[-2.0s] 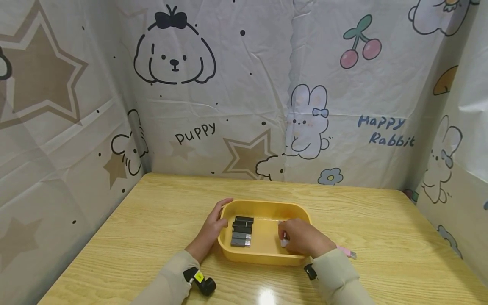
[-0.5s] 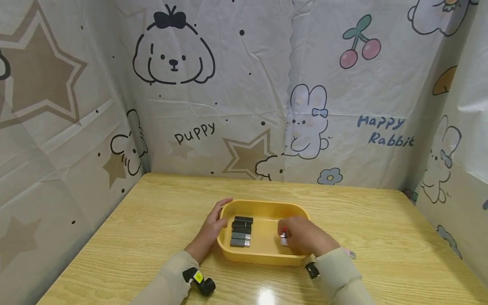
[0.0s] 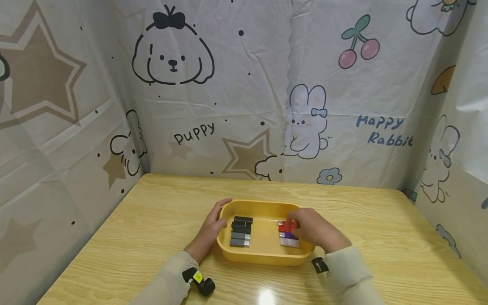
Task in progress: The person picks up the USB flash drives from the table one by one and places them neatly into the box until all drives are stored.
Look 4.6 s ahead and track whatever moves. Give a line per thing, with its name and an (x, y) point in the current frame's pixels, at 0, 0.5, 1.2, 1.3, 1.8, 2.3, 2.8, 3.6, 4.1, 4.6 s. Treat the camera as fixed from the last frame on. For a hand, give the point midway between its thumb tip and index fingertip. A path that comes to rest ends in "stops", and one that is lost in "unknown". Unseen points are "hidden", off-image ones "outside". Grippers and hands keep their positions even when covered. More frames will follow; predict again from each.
right hand: (283, 227) (293, 223) (311, 221) (313, 221) (319, 228) (326, 239) stops

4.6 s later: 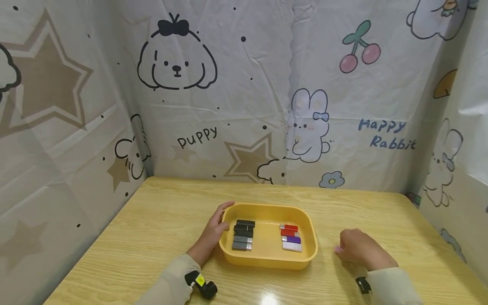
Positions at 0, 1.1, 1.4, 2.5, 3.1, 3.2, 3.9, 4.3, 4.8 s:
pink USB flash drive: (339, 250) (323, 233) (319, 231) (290, 235) (288, 238) (287, 239) (286, 242) (285, 244) (283, 245)
right hand: (330, 246) (315, 234) (310, 231) (284, 234) (284, 236) (283, 237) (280, 239) stops

